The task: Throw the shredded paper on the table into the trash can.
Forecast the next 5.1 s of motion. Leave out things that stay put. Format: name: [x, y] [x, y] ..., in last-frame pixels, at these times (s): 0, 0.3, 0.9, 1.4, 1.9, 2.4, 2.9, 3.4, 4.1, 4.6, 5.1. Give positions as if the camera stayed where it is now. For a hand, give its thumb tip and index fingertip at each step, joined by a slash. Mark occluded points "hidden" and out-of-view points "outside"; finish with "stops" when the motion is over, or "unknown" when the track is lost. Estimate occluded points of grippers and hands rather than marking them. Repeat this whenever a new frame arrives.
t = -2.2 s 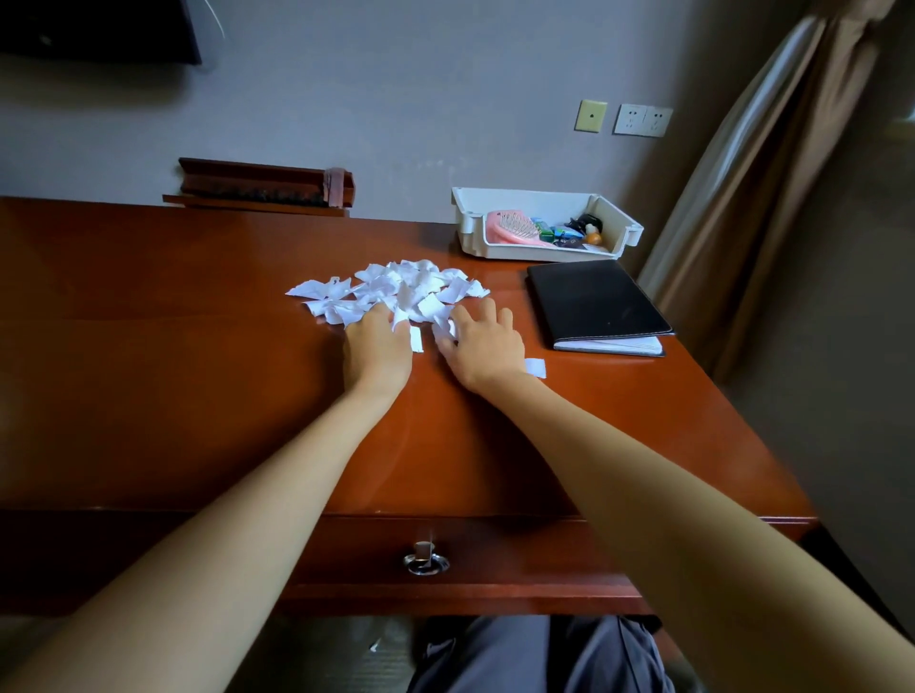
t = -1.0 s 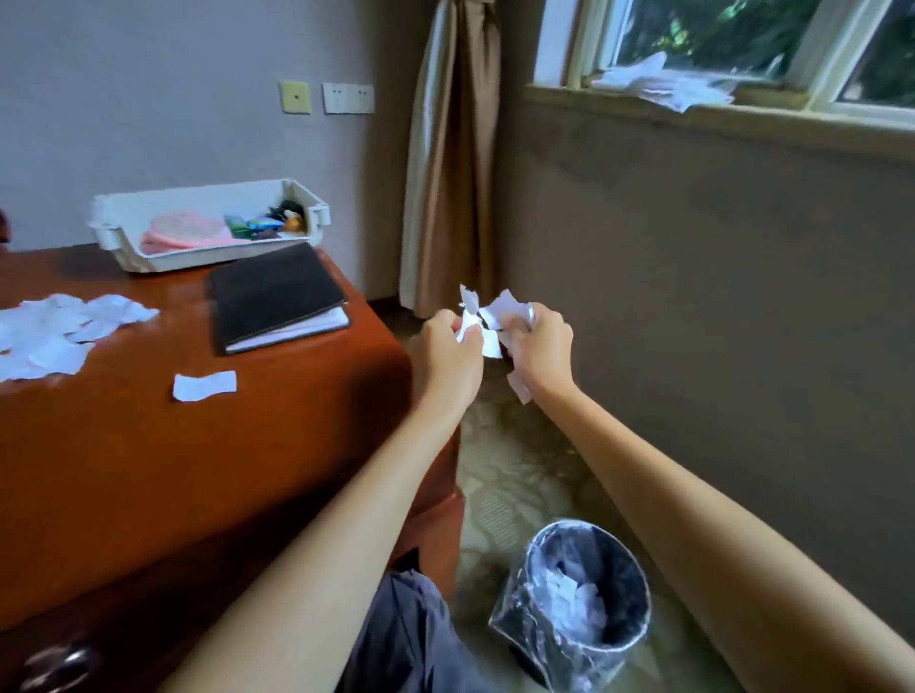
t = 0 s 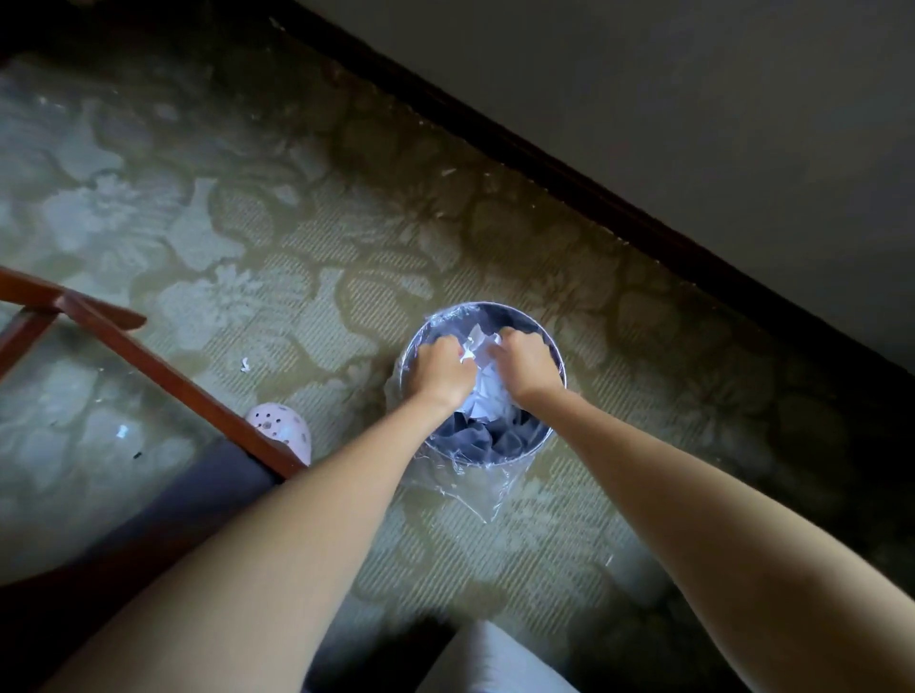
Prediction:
left hand: [457, 356]/[452, 367] [470, 345]/[467, 348] [438, 383]/[438, 357] [172, 246]/[173, 199] unknown
right hand: [501, 349]/[497, 358] [497, 345]/[499, 351] [509, 372]/[502, 348] [498, 286]/[479, 217] unknown

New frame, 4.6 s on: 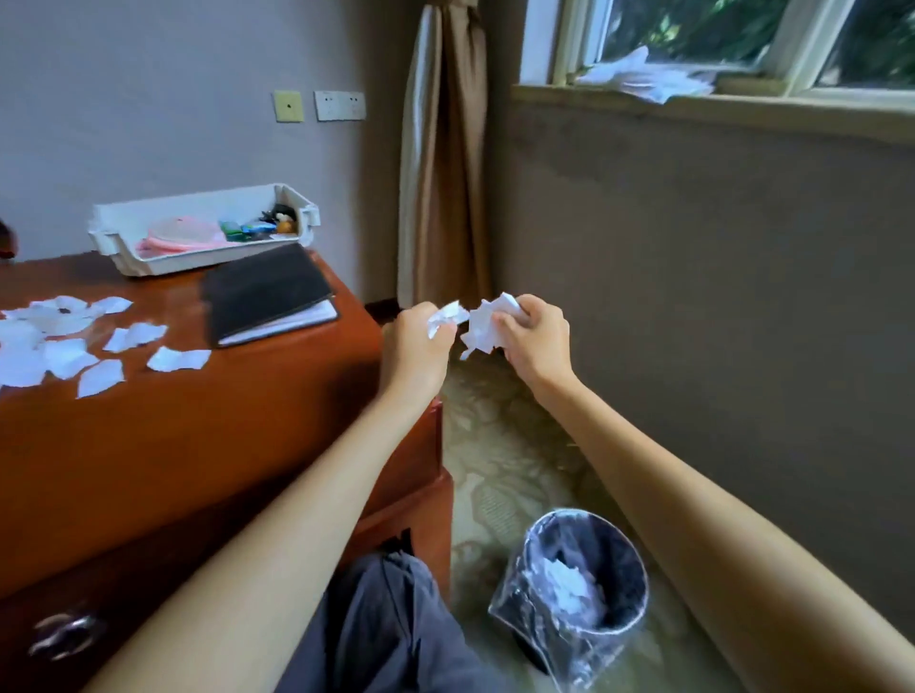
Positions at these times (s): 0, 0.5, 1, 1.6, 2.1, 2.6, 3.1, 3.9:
handful of white paper scraps: [446, 316] [618, 432] [596, 507] hidden hidden hidden hidden hidden
handful of white paper scraps: [489, 323] [649, 453] [618, 518] hidden hidden hidden hidden hidden
handful of white paper scraps: [31, 357] [31, 357] [31, 357] [31, 357] [31, 357] [31, 357] [31, 357] [22, 389]
handful of white paper scraps: [140, 354] [140, 354] [140, 354] [140, 354] [140, 354] [140, 354] [140, 354] [105, 369]
left hand: [441, 323]/[444, 345] [603, 435]/[603, 448] [587, 512]/[585, 522] [562, 546]/[559, 532] [546, 436]/[543, 428] [346, 315]/[346, 303] [15, 390]/[13, 353] outside
right hand: [504, 320]/[511, 333] [651, 451]/[670, 464] [618, 523]/[622, 532] [613, 568]/[598, 551] [611, 465]/[602, 449] [430, 346]/[423, 346] [110, 383]/[144, 331] [92, 368]/[85, 336]

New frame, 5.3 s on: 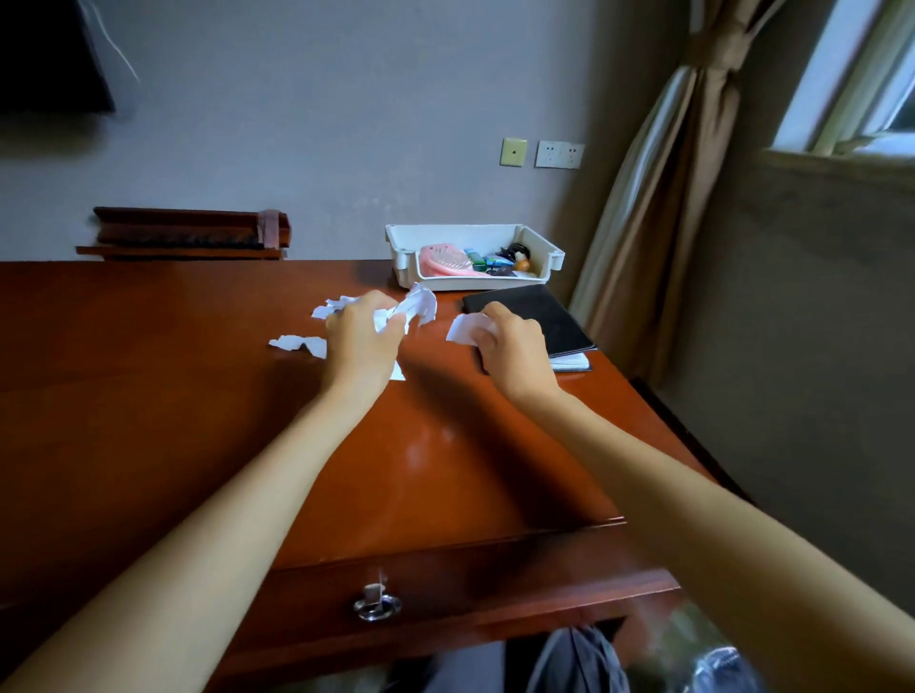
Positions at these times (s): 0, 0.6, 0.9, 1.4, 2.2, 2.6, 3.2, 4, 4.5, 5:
handful of white paper scraps: [405, 312] [810, 435] [900, 571] [827, 687] hidden hidden hidden hidden hidden hidden
handful of white paper scraps: [470, 330] [823, 479] [908, 624] outside hidden hidden hidden hidden hidden hidden
handful of white paper scraps: [297, 344] hidden hidden hidden hidden hidden hidden [325, 350] [342, 310] [357, 305]
handful of white paper scraps: [337, 307] [337, 307] [337, 307] [337, 307] [337, 307] [337, 307] [337, 307] [337, 307] [382, 323] [388, 328]
left hand: [391, 309]/[394, 304] [807, 433]/[804, 440] [896, 567]/[890, 571] [830, 676]/[818, 672] outside/[763, 676] [768, 657]/[772, 621] [695, 398]/[694, 391] [338, 344]/[309, 305] [339, 322]/[334, 279] [360, 312]/[358, 299]
right hand: [486, 327]/[482, 318] [895, 504]/[879, 500] outside outside outside outside/[816, 690] [805, 440]/[793, 424] [383, 339]/[384, 304] [379, 326]/[384, 327] [376, 337]/[373, 307]

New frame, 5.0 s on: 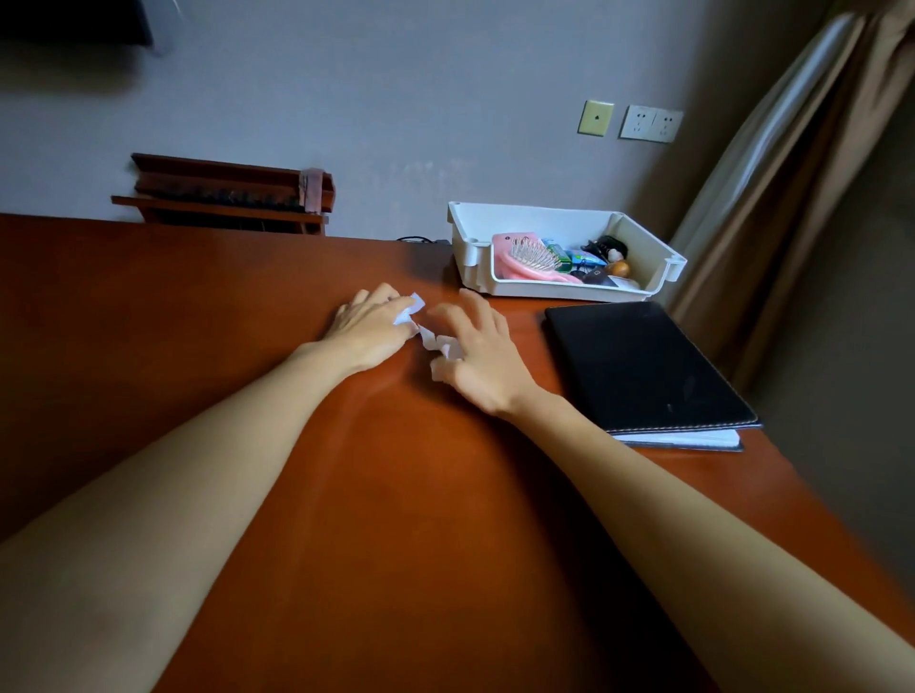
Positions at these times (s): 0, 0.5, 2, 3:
handful of white paper scraps: [407, 310] [394, 346] outside hidden
handful of white paper scraps: [445, 344] [467, 365] outside hidden
left hand: [411, 320]/[409, 300] [389, 340]/[385, 325] outside outside
right hand: [431, 363]/[430, 317] [449, 353]/[459, 347] outside outside

